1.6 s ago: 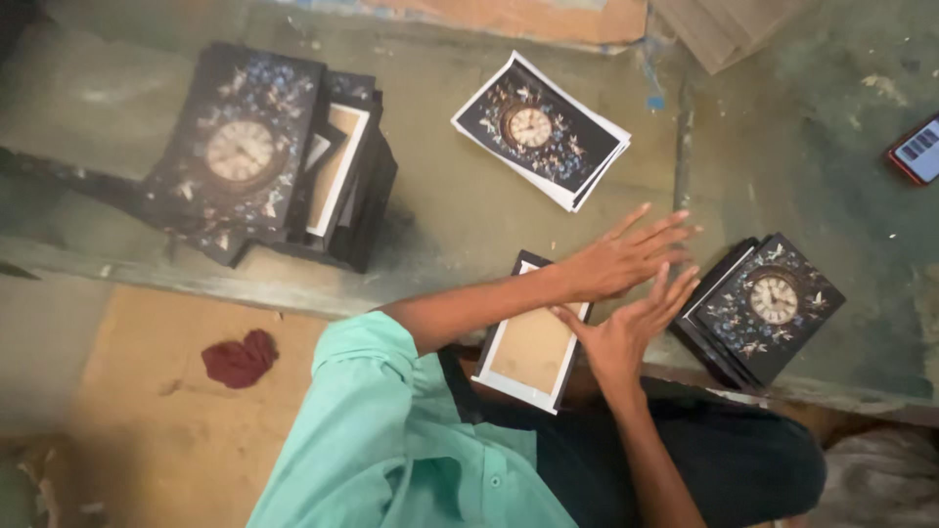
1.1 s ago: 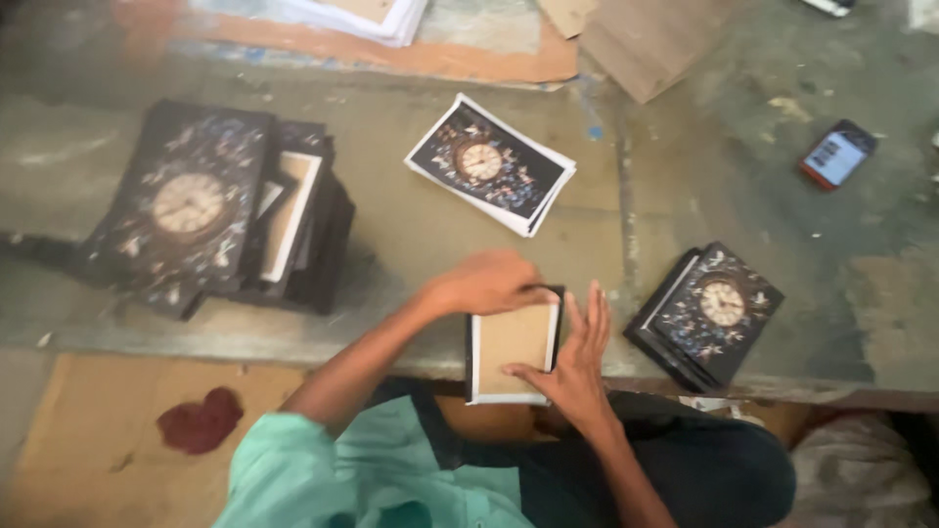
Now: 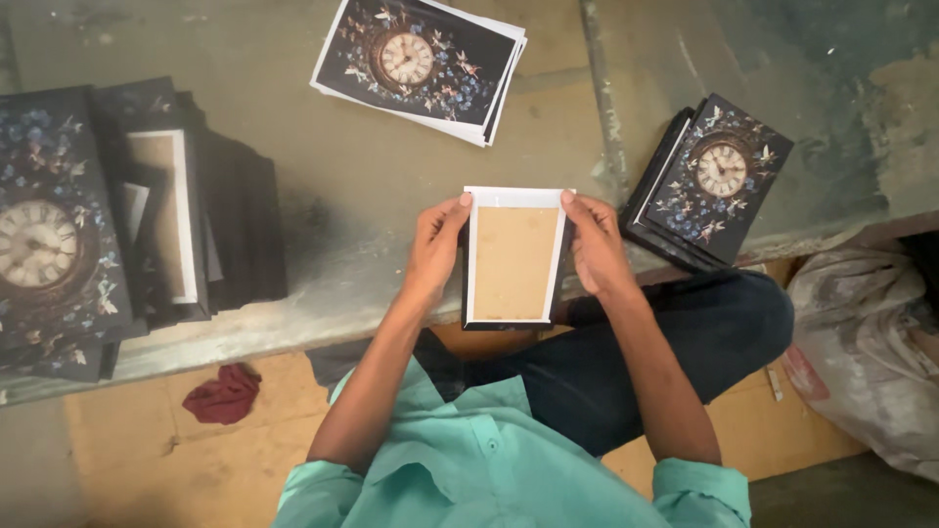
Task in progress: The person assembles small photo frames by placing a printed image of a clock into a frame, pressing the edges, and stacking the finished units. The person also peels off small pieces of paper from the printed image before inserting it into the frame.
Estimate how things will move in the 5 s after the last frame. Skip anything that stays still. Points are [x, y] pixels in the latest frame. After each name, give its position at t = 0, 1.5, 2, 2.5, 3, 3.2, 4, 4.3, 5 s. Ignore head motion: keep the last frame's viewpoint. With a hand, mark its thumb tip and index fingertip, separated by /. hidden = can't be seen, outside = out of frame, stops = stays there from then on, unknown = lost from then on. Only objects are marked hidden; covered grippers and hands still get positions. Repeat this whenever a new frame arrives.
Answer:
black-edged clock-print panel with cardboard back: [514, 260] [493, 279] [495, 286] [491, 282] [487, 279] [486, 273] [65, 234] stops
clock-print panel with cardboard back and white-bordered wrap: [417, 62] [417, 62] [417, 62] [417, 62] [417, 62] [417, 62] [417, 62] [417, 62] [434, 36]
left hand: [465, 198]/[488, 215] [480, 232]/[478, 217] [519, 190]/[550, 157] [576, 201]/[604, 167] [549, 204]/[578, 168] [519, 197]/[508, 172] outside [434, 188]/[421, 134] [469, 65]/[471, 59]
right hand: [568, 198]/[551, 205] [502, 262]/[497, 217] [504, 270]/[521, 235] [496, 263]/[590, 199] [487, 270]/[567, 190] [478, 306]/[528, 212] [522, 248]/[530, 221] [519, 236]/[536, 215] [532, 223]/[546, 192]

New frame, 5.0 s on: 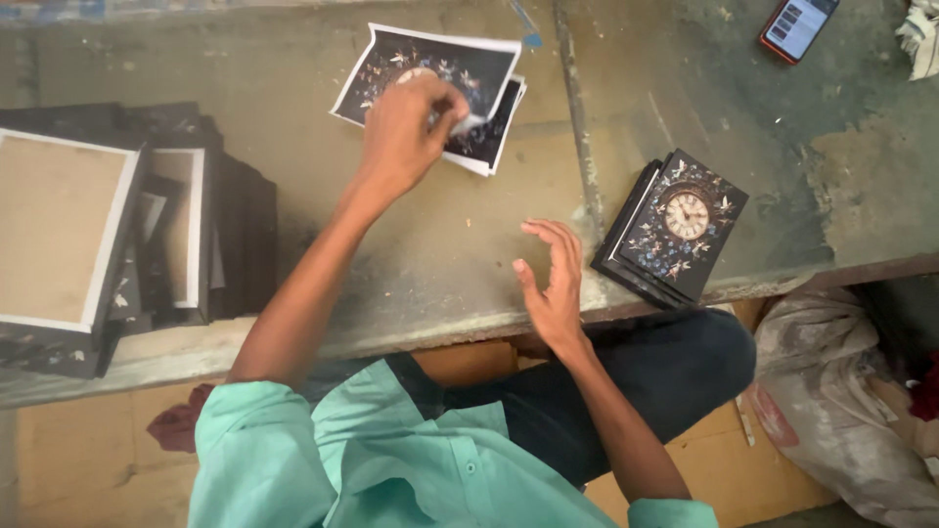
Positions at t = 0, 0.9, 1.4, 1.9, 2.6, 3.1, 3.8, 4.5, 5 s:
clock-print panel with cardboard back and white-bordered wrap: [425, 85] [461, 333] [455, 289] [455, 280] [467, 283] [470, 286] [486, 279] [468, 271] [461, 328]
left hand: [457, 112]/[459, 107] [430, 324]/[464, 298] [429, 259]/[440, 236] [401, 242]/[404, 231] [448, 271]/[457, 221] [435, 281]/[458, 252] [480, 289]/[458, 238] [436, 268]/[402, 287] [425, 321]/[461, 271]
right hand: [514, 260]/[527, 230] [502, 312]/[505, 298] [477, 243]/[475, 218] [484, 244]/[485, 226] [491, 246]/[492, 230] [471, 281]/[466, 244] [483, 292]/[547, 224] [487, 299]/[588, 229] [499, 320]/[495, 292]

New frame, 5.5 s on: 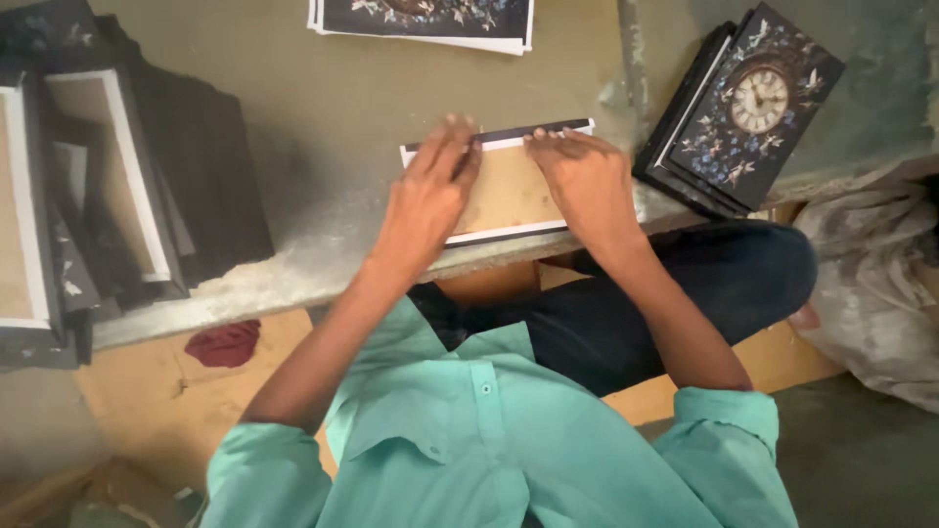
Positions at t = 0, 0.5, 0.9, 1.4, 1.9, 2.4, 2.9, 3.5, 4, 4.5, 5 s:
clock-print panel with cardboard back and white-bordered wrap: [503, 183] [498, 189] [494, 184] [496, 169] [502, 197] [493, 198] [499, 205] [486, 218] [479, 212] [469, 222] [472, 213]
left hand: [450, 188]/[472, 144] [428, 202]/[445, 164] [435, 217]/[401, 152] [466, 152]/[437, 171] [458, 127]/[480, 144] [440, 103]/[467, 128] [470, 124]/[480, 116] [476, 184]/[483, 167] outside [589, 84]/[636, 47] [534, 128]/[492, 121]
right hand: [540, 162]/[533, 143] [538, 196]/[602, 123] [542, 187]/[600, 115] [532, 182]/[638, 89] [578, 117]/[549, 128] [553, 119]/[535, 122] [541, 147]/[535, 119] [508, 204]/[537, 106] [490, 211]/[498, 147] [478, 211]/[591, 122] [475, 240]/[574, 118]

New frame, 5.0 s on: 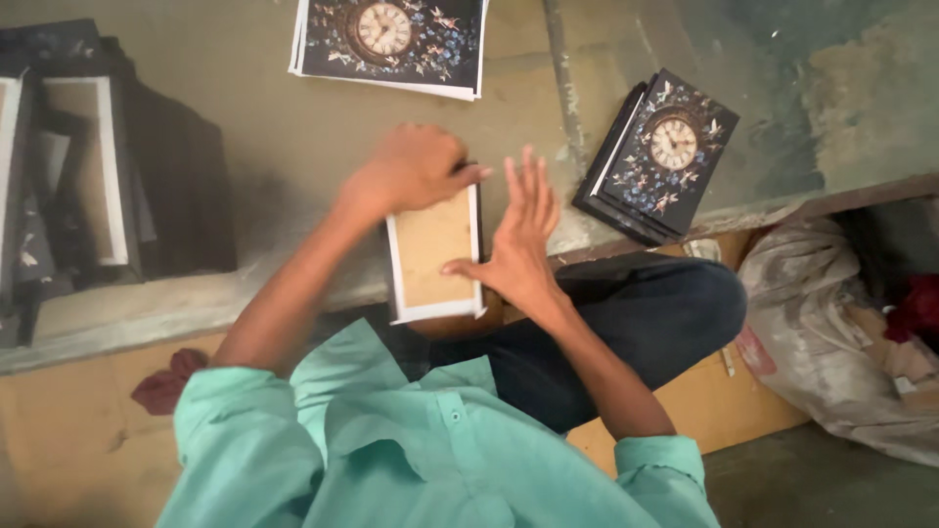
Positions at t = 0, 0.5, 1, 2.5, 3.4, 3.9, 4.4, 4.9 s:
clock-print panel with cardboard back and white-bordered wrap: [436, 246] [501, 175] [480, 208] [483, 222] [479, 227] [469, 226] [465, 229] [444, 248]
left hand: [486, 173]/[453, 171] [451, 199]/[460, 193] [437, 146]/[450, 171] [430, 160]/[453, 178] [431, 186]/[440, 178] [416, 164]/[432, 177] [428, 170]/[428, 176] [414, 196]/[414, 180]
right hand: [440, 270]/[517, 163] [504, 222]/[504, 189] [488, 252]/[484, 229] [542, 166]/[534, 169] [524, 170]/[521, 159] [515, 169]/[508, 163] [503, 170]/[499, 161] [479, 206]/[478, 194]

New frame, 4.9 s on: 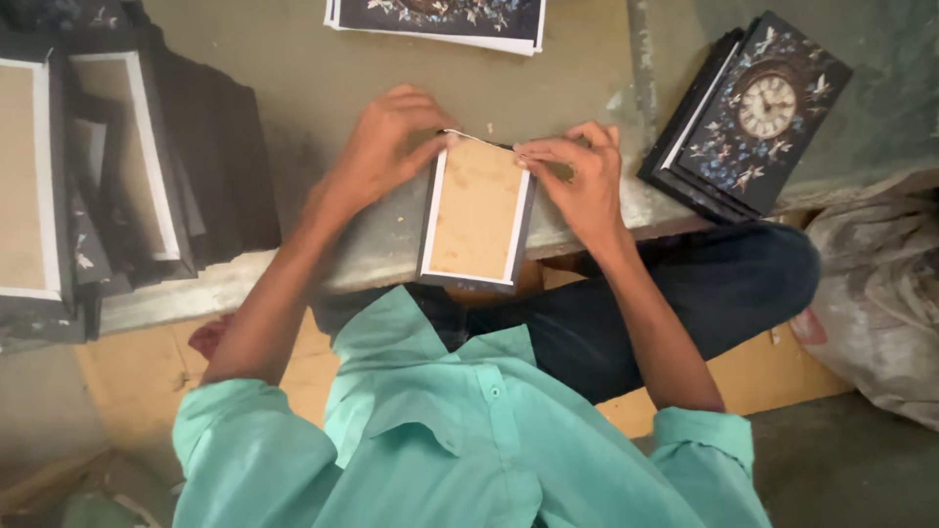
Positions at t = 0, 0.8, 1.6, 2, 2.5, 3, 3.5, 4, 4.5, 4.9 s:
clock-print panel with cardboard back and white-bordered wrap: [478, 210] [474, 220] [492, 237] [489, 226] [487, 215] [485, 217] [481, 221] [481, 188] outside outside
thin stack of white-bordered clock prints: [436, 18] [436, 18] [436, 18] [436, 18] [436, 18] [436, 18] [436, 18] [436, 18] [436, 18] outside
left hand: [448, 147]/[449, 127] [444, 153]/[447, 142] [457, 206]/[471, 178] [460, 182]/[462, 156] [500, 110]/[537, 66] [588, 115]/[629, 86] [501, 117]/[525, 94] [441, 202]/[441, 164] outside [496, 14]/outside
right hand: [521, 163]/[522, 149] [517, 166]/[522, 152] [496, 245]/[485, 156] [492, 228]/[482, 160] [492, 213]/[513, 176] [489, 206]/[611, 132] [474, 241]/[556, 135] [498, 243]/[594, 186] [498, 198]/[504, 206] [531, 174]/[565, 123]

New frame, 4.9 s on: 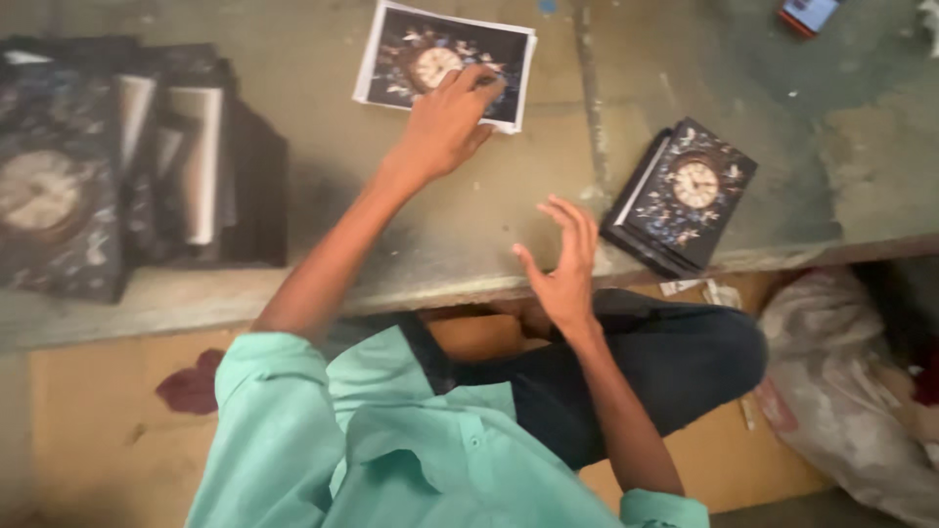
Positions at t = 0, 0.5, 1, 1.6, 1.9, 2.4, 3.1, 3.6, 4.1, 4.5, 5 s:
thin stack of white-bordered clock prints: [445, 67] [450, 69] [452, 65] [441, 21] [458, 61] [458, 67] [457, 70] [462, 73] [442, 75] stops
left hand: [490, 129]/[497, 92] [510, 133]/[505, 122] [501, 86]/[495, 96] [476, 48]/[471, 45] [500, 81]/[491, 77] [502, 72]/[492, 69] [502, 91]/[492, 84] [511, 122]/[504, 72] [514, 150]/[493, 120] [489, 139]/[484, 134] [498, 128]/[499, 97]
right hand: [516, 247]/[543, 206] [517, 244]/[538, 207] [524, 231]/[543, 197] [491, 155]/[538, 107] [488, 145]/[530, 101] [492, 149]/[533, 119] [503, 141]/[519, 128] [505, 152]/[512, 139] [500, 192]/[508, 172] [500, 192]/[500, 155] [498, 194]/[503, 160]

